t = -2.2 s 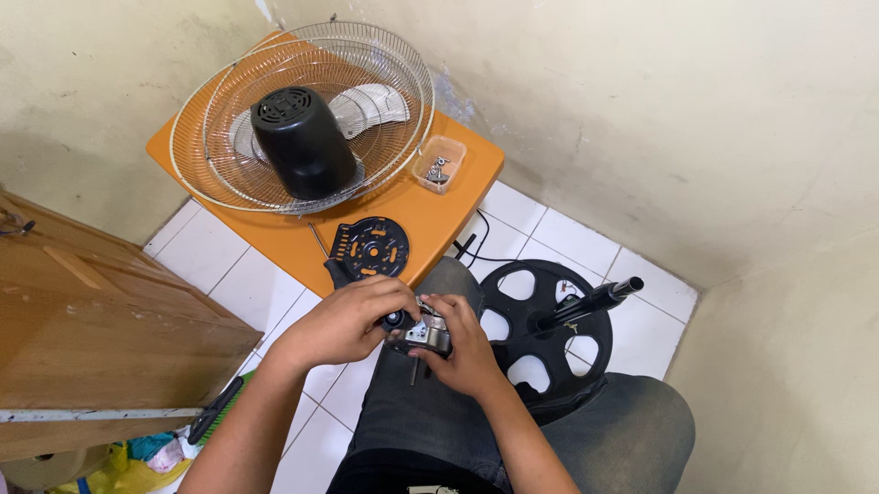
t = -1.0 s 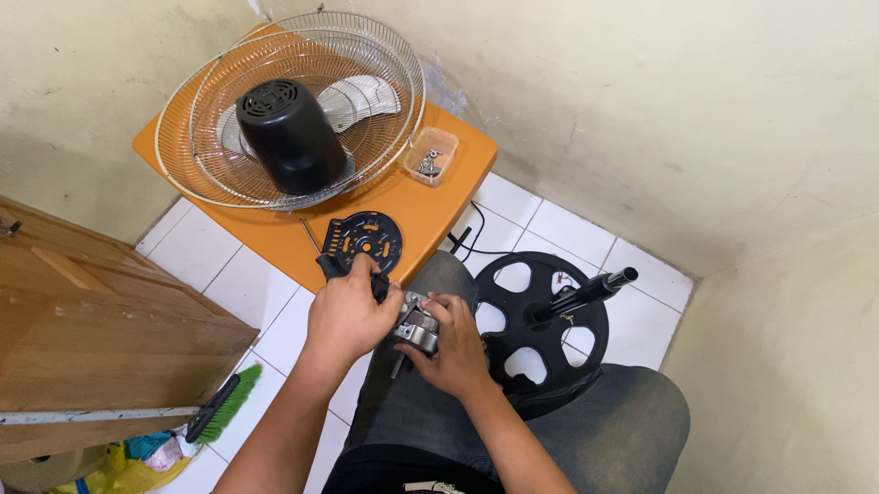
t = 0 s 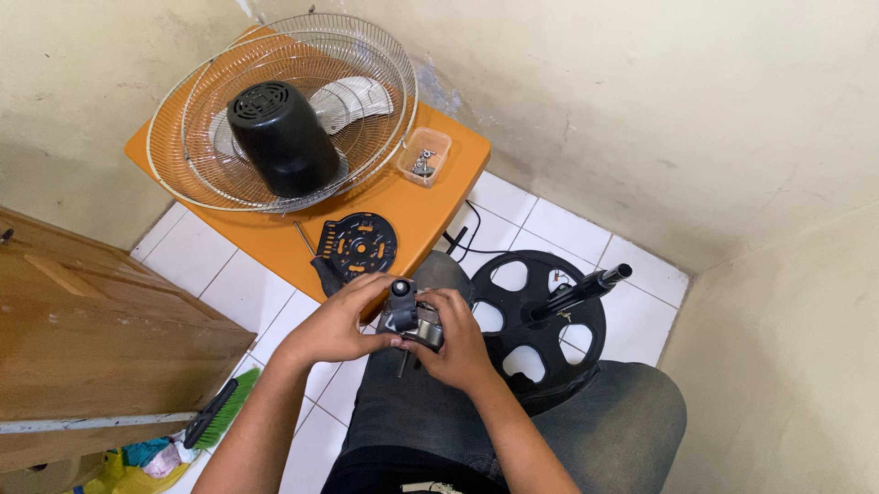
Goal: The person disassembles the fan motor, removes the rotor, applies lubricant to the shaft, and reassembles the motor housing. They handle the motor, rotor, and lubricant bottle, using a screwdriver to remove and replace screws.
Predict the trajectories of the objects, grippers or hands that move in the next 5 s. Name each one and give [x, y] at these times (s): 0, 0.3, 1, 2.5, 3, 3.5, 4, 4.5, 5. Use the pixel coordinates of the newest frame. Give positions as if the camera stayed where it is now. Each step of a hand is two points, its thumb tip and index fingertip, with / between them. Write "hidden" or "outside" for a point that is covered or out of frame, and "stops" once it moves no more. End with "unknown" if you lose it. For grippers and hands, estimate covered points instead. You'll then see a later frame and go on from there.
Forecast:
metal fan motor with black bracket: [412, 320] [423, 320] [433, 328] [424, 322] [422, 326] [422, 322] [428, 324] stops
left hand: [400, 345]/[401, 277] [426, 351]/[427, 293] [452, 347]/[427, 300] [410, 333]/[413, 314] [411, 328]/[411, 315] [410, 323]/[410, 306] [419, 329]/[418, 321] [422, 330]/[413, 317] [424, 330]/[424, 314]
right hand: [404, 347]/[419, 298] [428, 349]/[428, 302] [440, 352]/[421, 301] [433, 322]/[416, 284] [435, 318]/[445, 291] [403, 365]/[450, 288] [429, 360]/[437, 289] [436, 343]/[440, 293] [437, 321]/[442, 298]

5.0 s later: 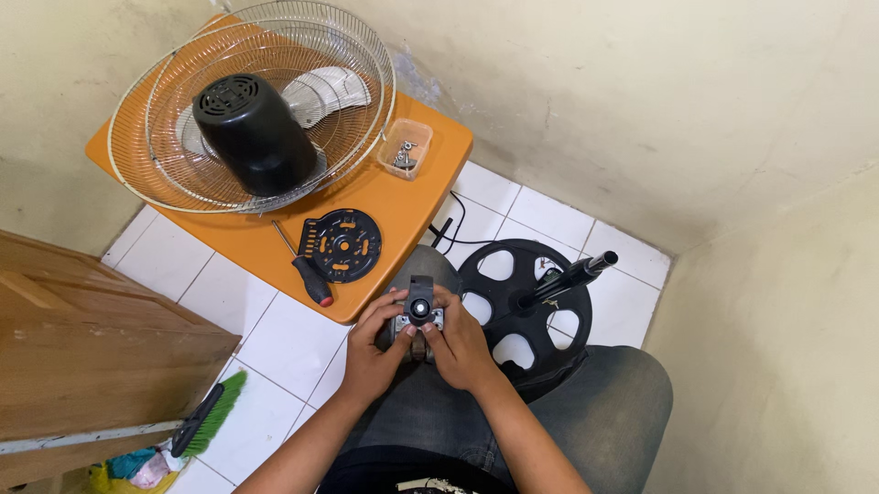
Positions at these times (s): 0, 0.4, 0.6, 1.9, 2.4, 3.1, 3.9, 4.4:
small clear plastic tub of screws: [404, 148] [404, 148] [404, 148] [405, 147] [396, 201] [401, 207] stops
left hand: [412, 329]/[412, 312] [411, 328]/[407, 314] [411, 329]/[409, 312] [402, 173]/[404, 168] [382, 238]/[390, 225] [386, 207]/[392, 206] stops

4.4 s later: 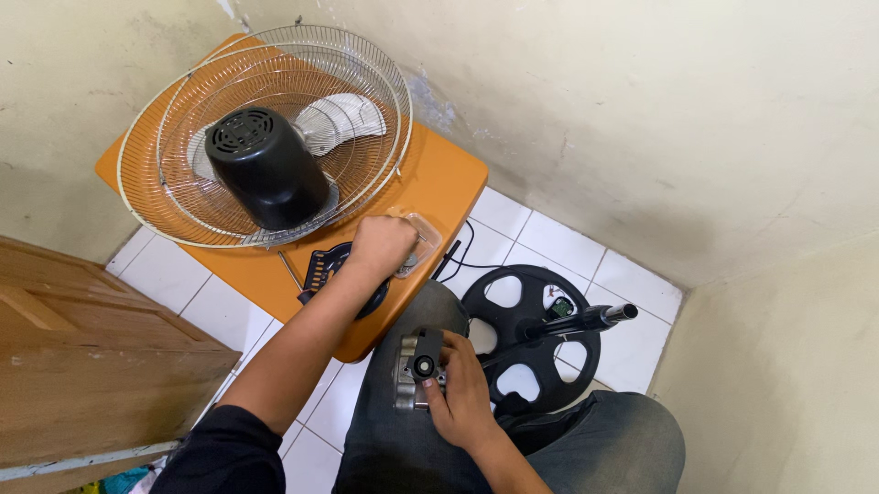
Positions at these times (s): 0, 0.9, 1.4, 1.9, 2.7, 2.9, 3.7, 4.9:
small metal screw: hidden [403, 244] [411, 253] [399, 271] [408, 367] stops
left hand: [401, 237]/[400, 240] [397, 243]/[403, 240] [403, 250]/[409, 253] [394, 264]/[392, 270] [401, 378]/[399, 367] stops

